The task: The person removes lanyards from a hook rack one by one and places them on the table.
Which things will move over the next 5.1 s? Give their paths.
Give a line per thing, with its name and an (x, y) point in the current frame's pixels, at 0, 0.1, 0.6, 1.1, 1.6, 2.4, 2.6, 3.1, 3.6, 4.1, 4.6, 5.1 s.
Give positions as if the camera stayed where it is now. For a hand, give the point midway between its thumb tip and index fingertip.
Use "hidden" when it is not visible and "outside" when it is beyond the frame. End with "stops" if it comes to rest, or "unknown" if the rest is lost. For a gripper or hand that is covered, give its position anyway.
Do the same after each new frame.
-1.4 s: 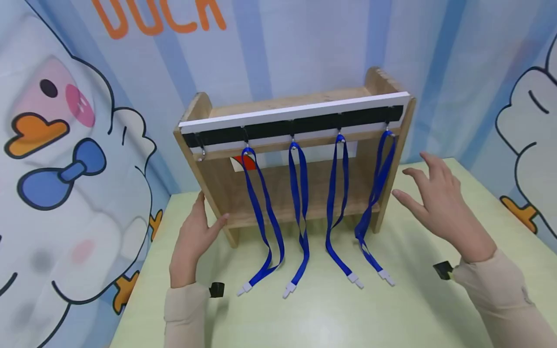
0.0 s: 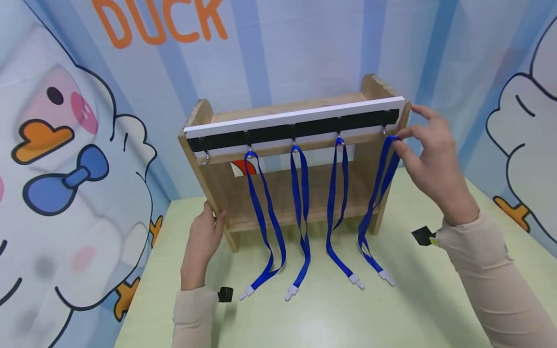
blue lanyard with white clip: (376, 201) (377, 202) (390, 206) (410, 212) (417, 232) (418, 265) (411, 270) (408, 281) (403, 281) (397, 277) (393, 274) (388, 270)
right hand: (386, 145) (389, 145) (410, 151) (442, 162) (448, 186) (450, 234) (442, 237) (431, 244) (405, 245) (382, 246) (372, 243) (364, 236)

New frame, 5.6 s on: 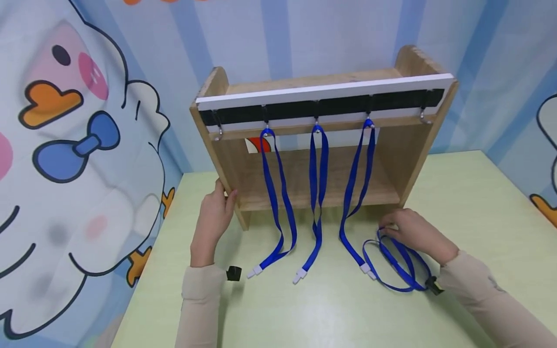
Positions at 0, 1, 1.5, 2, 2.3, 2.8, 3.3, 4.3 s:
blue lanyard with white clip: (399, 263) (401, 274) stops
blue lanyard with white clip: (353, 196) (353, 196) (353, 196) (352, 199) (356, 202) (364, 214) (369, 232) (382, 270)
right hand: (371, 228) (367, 185) (360, 160) (366, 131) (371, 132) (383, 156) (400, 186) (422, 233)

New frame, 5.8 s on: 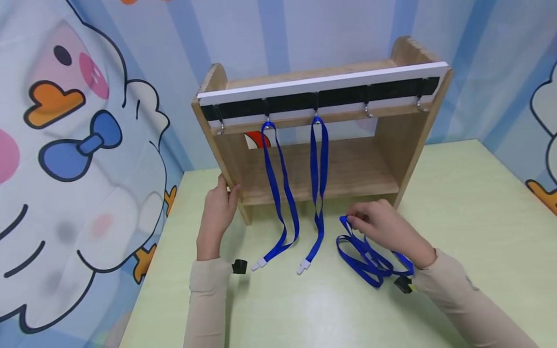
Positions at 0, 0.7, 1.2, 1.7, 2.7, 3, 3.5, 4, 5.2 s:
blue lanyard with white clip: (363, 256) (363, 259) (358, 268) stops
blue lanyard with white clip: (319, 193) (319, 193) (319, 193) (319, 193) (319, 193) (318, 194) (319, 195) (315, 204) (298, 236)
right hand: (341, 216) (335, 224) (334, 221) (328, 188) (316, 131) (316, 127) (317, 129) (311, 144) (285, 213)

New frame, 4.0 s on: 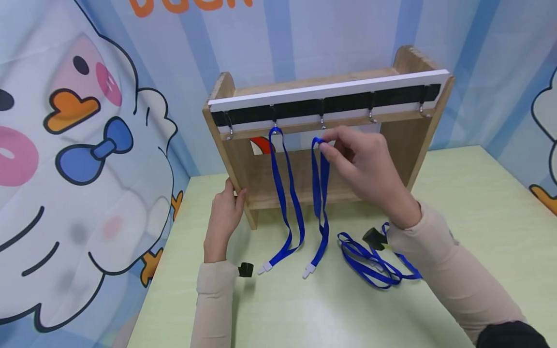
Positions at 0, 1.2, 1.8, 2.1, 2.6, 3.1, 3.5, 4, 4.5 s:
blue lanyard with white clip: (321, 207) (304, 238) (296, 254) (296, 260) (306, 261) (317, 265) (319, 264) stops
right hand: (317, 148) (293, 215) (287, 235) (288, 242) (308, 243) (317, 239) (314, 235) stops

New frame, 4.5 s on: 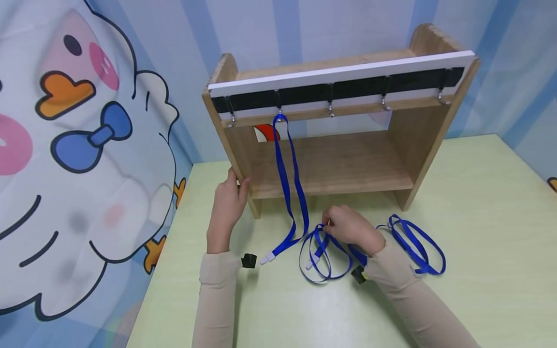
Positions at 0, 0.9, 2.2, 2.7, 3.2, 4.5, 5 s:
blue lanyard with white clip: (325, 255) (304, 264) stops
blue lanyard with white clip: (292, 188) (292, 188) (292, 188) (291, 190) (285, 197) (243, 236) (260, 243)
right hand: (320, 224) (314, 209) (286, 148) (281, 138) (272, 143) (235, 205) (254, 214)

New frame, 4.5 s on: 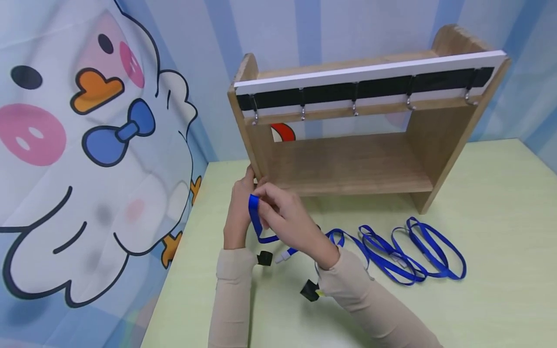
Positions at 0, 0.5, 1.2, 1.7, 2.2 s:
blue lanyard with white clip: (263, 233) (277, 241) (287, 235) stops
right hand: (256, 202) (271, 212) (295, 220) (309, 222) (317, 218)

